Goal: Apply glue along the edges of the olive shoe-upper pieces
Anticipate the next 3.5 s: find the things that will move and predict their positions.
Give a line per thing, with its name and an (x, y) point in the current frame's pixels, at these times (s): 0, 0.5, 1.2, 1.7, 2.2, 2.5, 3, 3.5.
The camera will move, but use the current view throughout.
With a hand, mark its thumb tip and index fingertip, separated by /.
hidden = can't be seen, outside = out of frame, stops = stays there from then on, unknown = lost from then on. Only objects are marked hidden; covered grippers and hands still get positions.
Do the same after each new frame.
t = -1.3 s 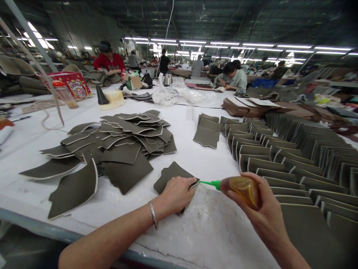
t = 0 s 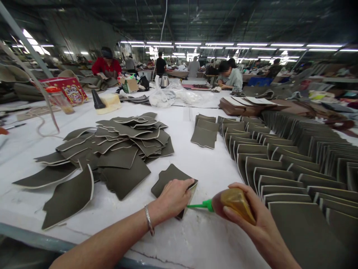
amber glue bottle with green nozzle: (232, 205) (233, 208) (232, 212) (235, 205) (238, 201) (238, 202) (238, 203) (233, 217)
right hand: (226, 203)/(231, 187) (227, 209)/(232, 193) (228, 214)/(233, 196) (230, 205)/(235, 189) (232, 200)/(238, 186) (233, 200)/(239, 186) (233, 203)/(238, 187) (230, 212)/(235, 198)

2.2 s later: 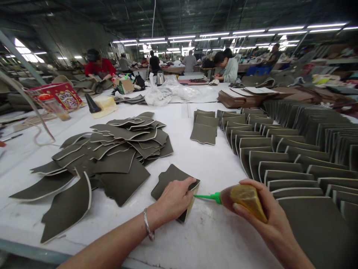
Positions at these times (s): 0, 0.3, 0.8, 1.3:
amber glue bottle with green nozzle: (242, 201) (242, 203) (242, 203) (238, 219)
right hand: (236, 200)/(241, 184) (237, 201)/(242, 185) (237, 203)/(241, 186) (234, 214)/(238, 198)

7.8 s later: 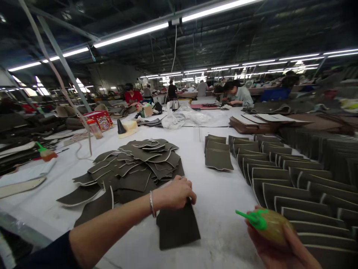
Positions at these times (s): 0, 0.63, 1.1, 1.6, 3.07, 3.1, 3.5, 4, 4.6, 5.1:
amber glue bottle with green nozzle: hidden (266, 228) (259, 228) hidden (222, 225) (222, 225) (222, 228) (217, 237) (215, 247) (216, 243)
olive shoe-upper piece: (178, 223) (171, 208) (168, 205) (169, 207) (170, 209) stops
left hand: (185, 200)/(194, 203) (184, 230)/(188, 213) (179, 220)/(183, 213) (181, 214)/(190, 212) (183, 215)/(189, 214) (183, 215)/(189, 214) (182, 215)/(191, 210) (182, 216)/(191, 208) stops

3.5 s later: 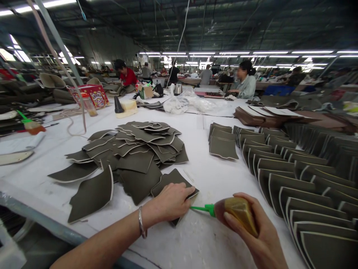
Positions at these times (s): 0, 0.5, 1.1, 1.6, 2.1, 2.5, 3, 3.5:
amber glue bottle with green nozzle: (235, 214) (230, 222) (226, 232) (228, 228) (237, 215) (239, 211) (238, 213) (231, 228)
right hand: (229, 210)/(235, 198) (225, 218)/(231, 205) (223, 226)/(229, 210) (223, 226)/(229, 210) (229, 215)/(237, 201) (230, 213)/(239, 199) (230, 212)/(241, 199) (227, 220)/(233, 207)

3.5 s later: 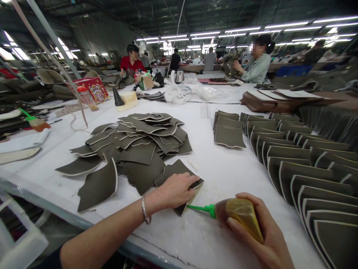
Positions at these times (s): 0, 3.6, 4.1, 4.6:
amber glue bottle with green nozzle: (238, 217) hidden hidden (292, 225)
olive shoe-upper piece: (179, 184) (234, 137) stops

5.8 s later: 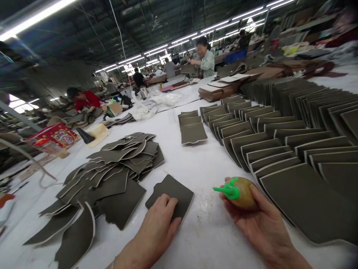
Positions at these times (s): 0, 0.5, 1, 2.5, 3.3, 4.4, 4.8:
amber glue bottle with green nozzle: (243, 194) (240, 194) (238, 195) (213, 189) (215, 192) (213, 211) (215, 209)
left hand: (176, 220)/(179, 208) (176, 221)/(178, 208) (174, 194)/(184, 183) (178, 197)/(184, 184) (176, 199)/(183, 189) stops
right hand: (243, 184)/(240, 180) (242, 187)/(237, 179) (242, 187)/(236, 180) (203, 193)/(208, 175) (205, 194)/(210, 177) (206, 210)/(211, 192) (208, 208)/(212, 191)

